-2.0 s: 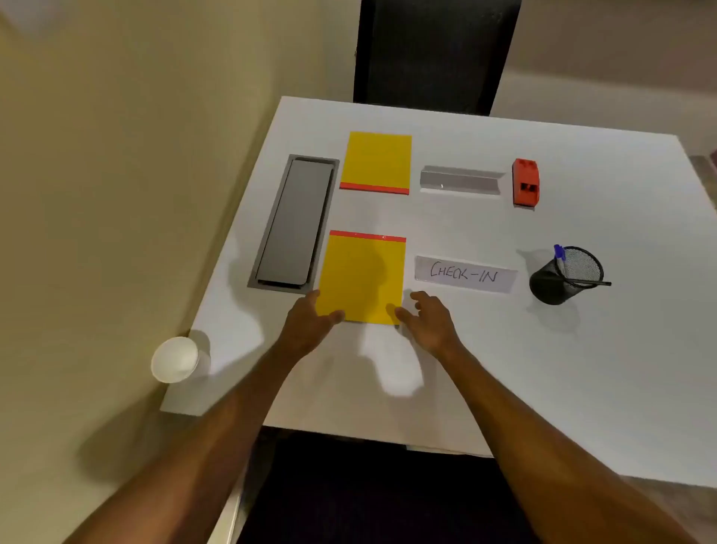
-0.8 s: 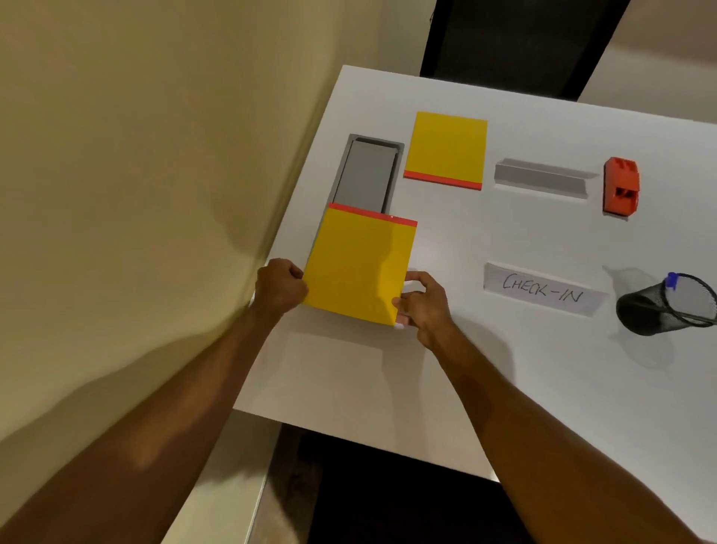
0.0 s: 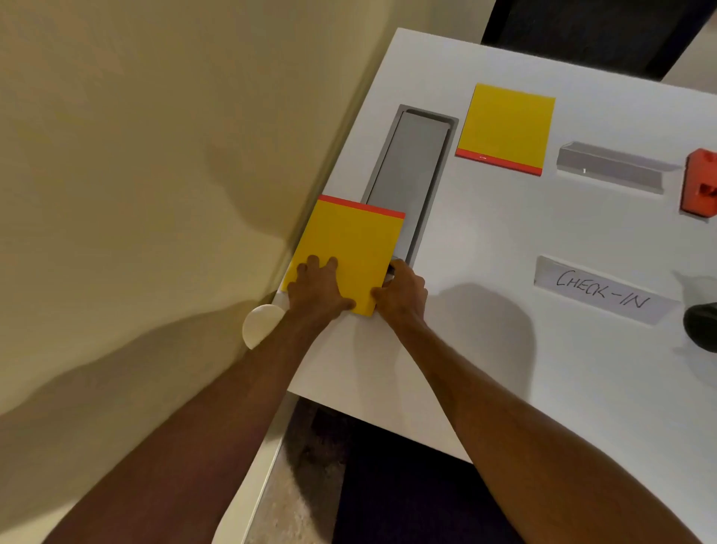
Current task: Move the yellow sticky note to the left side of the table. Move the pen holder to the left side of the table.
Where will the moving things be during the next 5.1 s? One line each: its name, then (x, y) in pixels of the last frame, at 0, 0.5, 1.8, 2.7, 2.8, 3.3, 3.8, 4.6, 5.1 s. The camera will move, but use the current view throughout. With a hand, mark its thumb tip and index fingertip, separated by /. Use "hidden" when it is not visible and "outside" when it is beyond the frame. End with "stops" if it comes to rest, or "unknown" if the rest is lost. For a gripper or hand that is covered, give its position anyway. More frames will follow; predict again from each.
black mesh pen holder with pens: (705, 326) (705, 326) (705, 326) outside outside (594, 267) (431, 215) (352, 174) (345, 158)
left hand: (355, 302)/(331, 258) (355, 300)/(330, 256) (570, 354)/(549, 303) (605, 359)/(584, 294) (652, 367)/(629, 290) (626, 317)/(594, 256) (459, 254)/(421, 210) (380, 201)/(340, 172) (369, 182)/(326, 155)
right hand: (379, 290)/(384, 273) (380, 286)/(385, 277) (706, 347)/outside outside outside (588, 311)/(641, 264) (498, 287)/(524, 250) (426, 267)/(445, 236) (426, 268)/(446, 236)

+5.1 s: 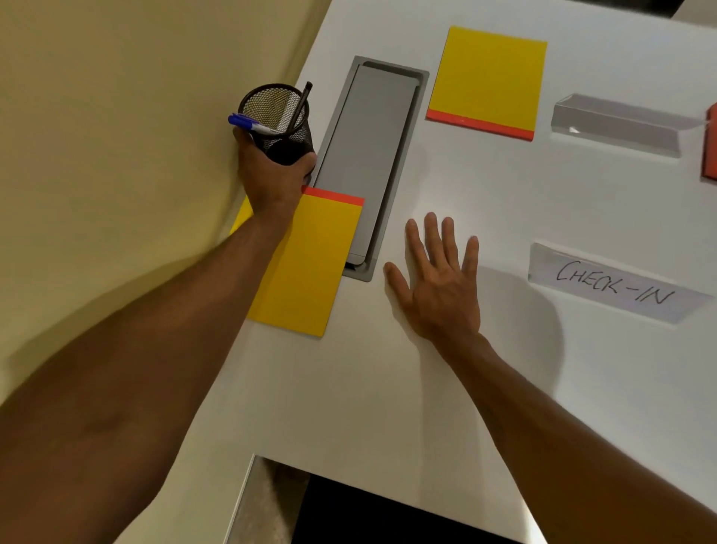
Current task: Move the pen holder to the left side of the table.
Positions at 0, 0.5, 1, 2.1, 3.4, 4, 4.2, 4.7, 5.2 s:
left hand: (313, 157)/(253, 123) (312, 153)/(249, 126) (327, 218)/(262, 188) unknown
right hand: (392, 267)/(416, 224) (393, 267)/(417, 224) (388, 274)/(415, 225) outside unknown

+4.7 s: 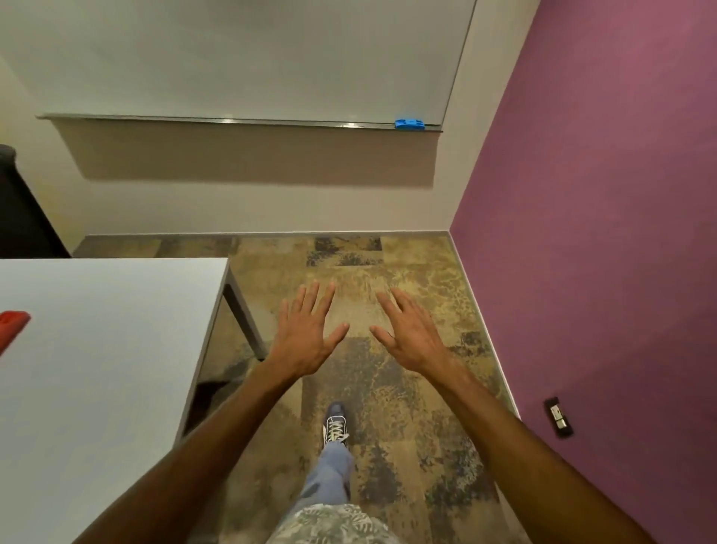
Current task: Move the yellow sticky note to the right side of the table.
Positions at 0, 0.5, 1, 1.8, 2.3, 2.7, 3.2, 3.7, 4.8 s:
left hand: (346, 321)/(329, 281) (313, 204)/(297, 180) (278, 152)/(259, 137) (187, 112)/(159, 106) (78, 97)/(38, 89) outside outside outside outside
right hand: (374, 325)/(382, 290) (335, 208)/(338, 185) (298, 156)/(295, 142) (207, 118)/(194, 110) (99, 101)/(80, 92) (12, 100)/outside outside outside outside

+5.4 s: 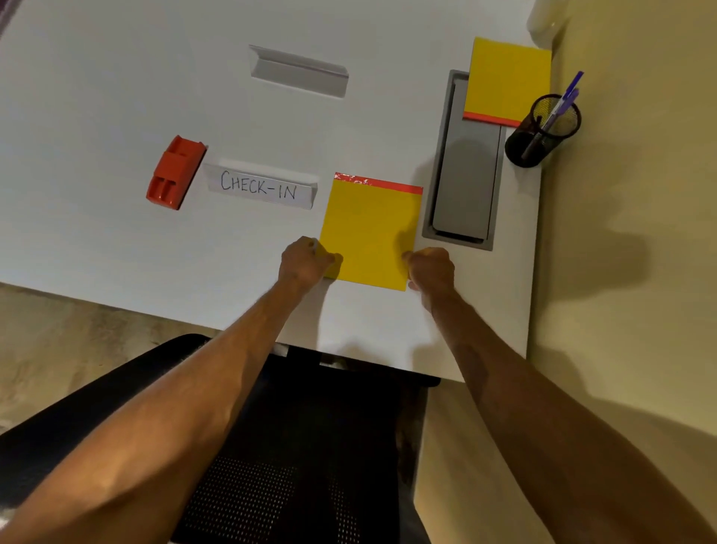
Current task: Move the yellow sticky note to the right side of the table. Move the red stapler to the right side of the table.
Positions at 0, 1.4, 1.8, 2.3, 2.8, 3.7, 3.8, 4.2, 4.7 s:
yellow notepad with red strip: (370, 232) (461, 298) (466, 308) stops
left hand: (334, 255)/(319, 252) (392, 320)/(408, 315) (409, 337)/(419, 332) (423, 332)/(424, 331) (427, 314)/(423, 307) (196, 240)/(161, 207) (193, 233)/(158, 202) (185, 210)/(144, 184) (169, 195)/(157, 191)
right hand: (402, 249)/(408, 266) (506, 340)/(510, 324) (517, 351)/(513, 340) (518, 350)/(514, 345) (512, 335)/(523, 321) (250, 266)/(254, 228) (246, 263)/(246, 228) stops

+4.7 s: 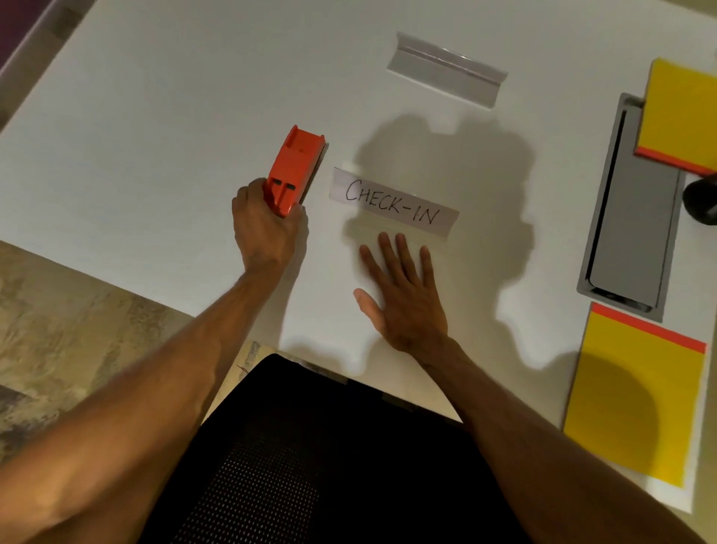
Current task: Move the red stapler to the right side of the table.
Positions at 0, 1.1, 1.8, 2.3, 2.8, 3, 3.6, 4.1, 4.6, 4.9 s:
red stapler: (295, 170) (635, 298) (699, 282) (704, 284) (709, 293) (709, 293) (709, 293) (709, 293) hidden hidden
left hand: (295, 201)/(280, 193) (596, 341)/(579, 281) (581, 306)/(572, 254) (580, 307)/(572, 254) (640, 323)/(616, 256) (656, 349)/(642, 263) (612, 538)/(566, 344) outside unknown
right hand: (361, 292)/(370, 248) (650, 296)/(655, 300) (687, 279)/outside (690, 283)/outside (683, 352)/(714, 316) (670, 380)/(700, 343) (629, 463)/(663, 366) outside/(416, 469) outside outside

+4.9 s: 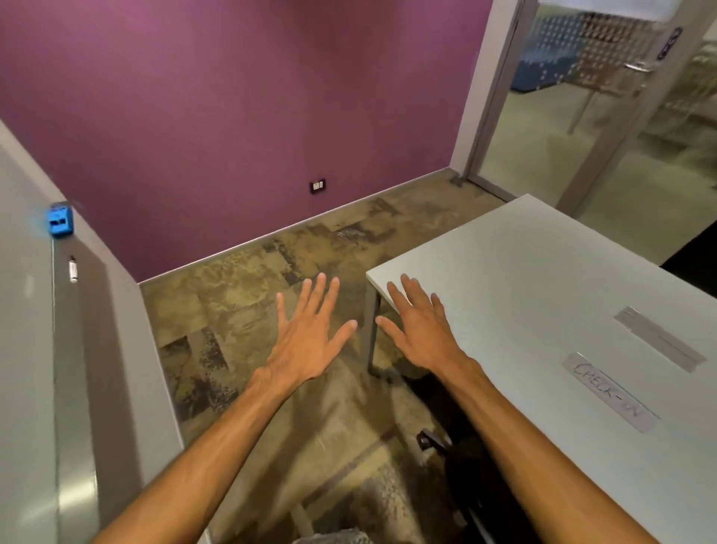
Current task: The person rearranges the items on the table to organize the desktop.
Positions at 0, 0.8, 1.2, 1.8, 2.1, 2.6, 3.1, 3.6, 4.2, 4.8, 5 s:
left hand: (353, 320)/(333, 278) (291, 195)/(280, 172) (302, 153)/(295, 135) (332, 118)/(337, 105) (365, 116)/(371, 101) (440, 109)/(444, 96) (497, 106)/(504, 96) (553, 106)/(565, 99) (661, 123)/(682, 119) outside outside
right hand: (380, 314)/(391, 280) (313, 200)/(322, 183) (324, 161)/(334, 149) (355, 130)/(370, 123) (385, 130)/(401, 125) (454, 116)/(469, 114) (510, 114)/(525, 114) (559, 118)/(575, 120) (663, 136)/(687, 140) outside outside

